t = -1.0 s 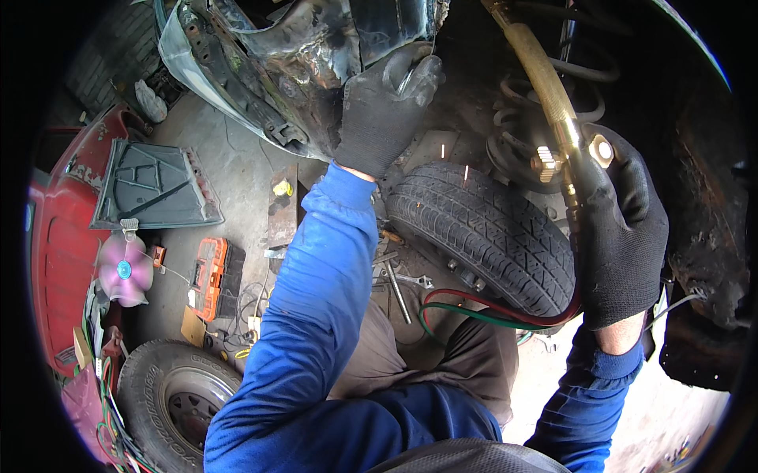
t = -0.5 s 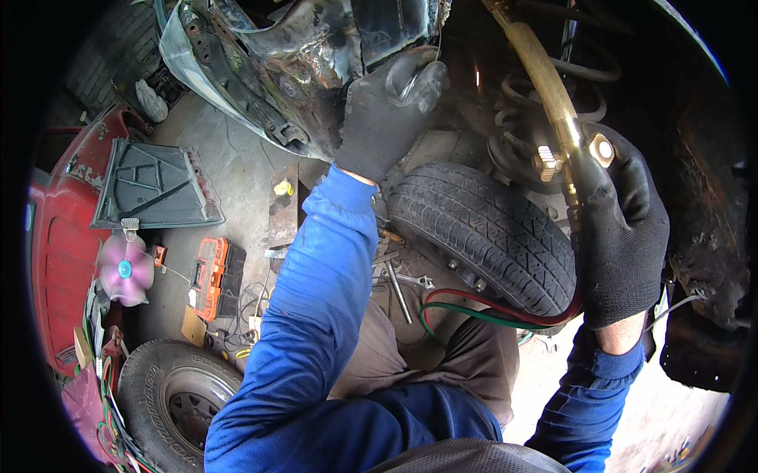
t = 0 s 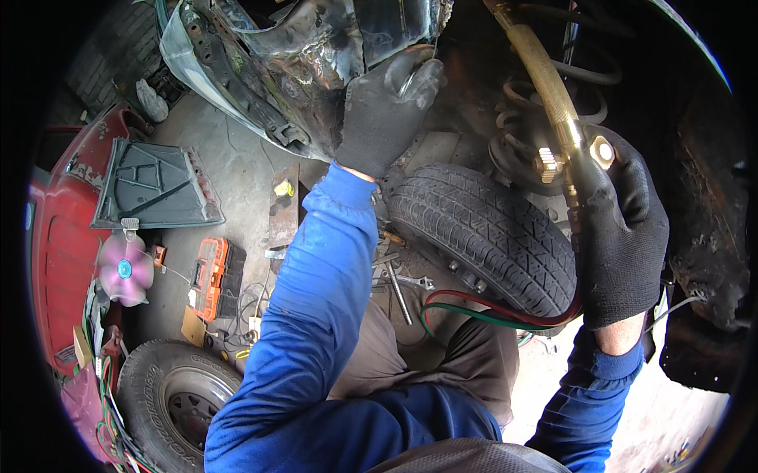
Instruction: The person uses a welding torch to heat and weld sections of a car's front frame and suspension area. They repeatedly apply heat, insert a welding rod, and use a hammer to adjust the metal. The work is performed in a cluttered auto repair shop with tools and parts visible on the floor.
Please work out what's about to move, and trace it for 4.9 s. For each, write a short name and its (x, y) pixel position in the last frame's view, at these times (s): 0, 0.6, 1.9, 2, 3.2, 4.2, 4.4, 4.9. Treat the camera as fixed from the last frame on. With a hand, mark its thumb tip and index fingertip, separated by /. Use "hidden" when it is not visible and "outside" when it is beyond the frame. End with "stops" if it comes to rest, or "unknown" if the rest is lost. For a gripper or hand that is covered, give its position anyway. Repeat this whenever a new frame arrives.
brass welding torch with hoses: (561, 118) (562, 119) (560, 119) (560, 118) (525, 253) (523, 245) (524, 245) (523, 238)
thin metal welding rod: (435, 51) (434, 50) (429, 44) (429, 44) (509, 285) (503, 280) (504, 280) (463, 214)
left hand: (439, 71)/(433, 55) (435, 70)/(432, 56) (425, 66)/(424, 53) (424, 65)/(425, 52) (511, 350)/(517, 315) (509, 343)/(509, 308) (509, 342)/(508, 308) (460, 298)/(473, 266)
right hand: (587, 163)/(587, 136) (588, 163)/(585, 134) (583, 164)/(586, 137) (583, 161)/(588, 133) (543, 330)/(544, 311) (539, 326)/(540, 305) (538, 326)/(541, 305) (541, 318)/(543, 296)

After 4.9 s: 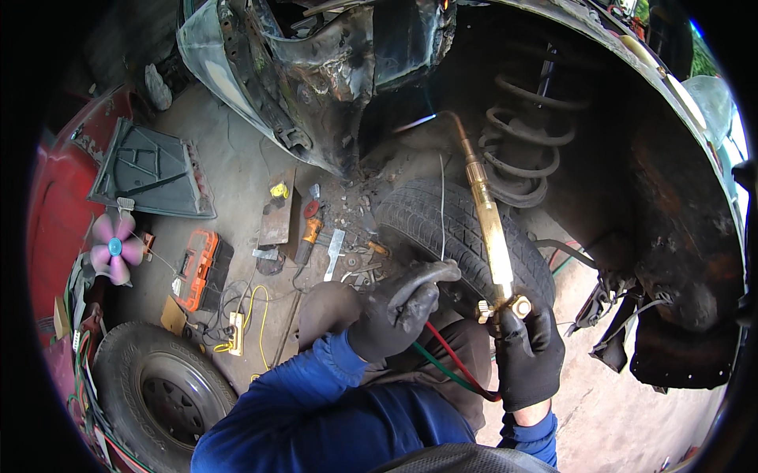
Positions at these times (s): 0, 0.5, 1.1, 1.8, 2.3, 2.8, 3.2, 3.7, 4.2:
brass welding torch with hoses: (495, 241) (529, 175) (517, 131) (522, 137) stops
thin metal welding rod: (443, 215) (433, 84) (428, 66) stops
left hand: (436, 286)/(450, 261) (419, 125)/(424, 92) (417, 100)/(425, 77) (415, 93)/(425, 69) (418, 91)/(425, 67) (416, 91)/(425, 69) (416, 91)/(424, 70) (414, 92)/(421, 71) (416, 91)/(424, 64)
right hand: (509, 312)/(512, 294) (540, 236)/(547, 214) (530, 183)/(540, 163) (537, 177)/(545, 162) (539, 175)/(545, 159) stops

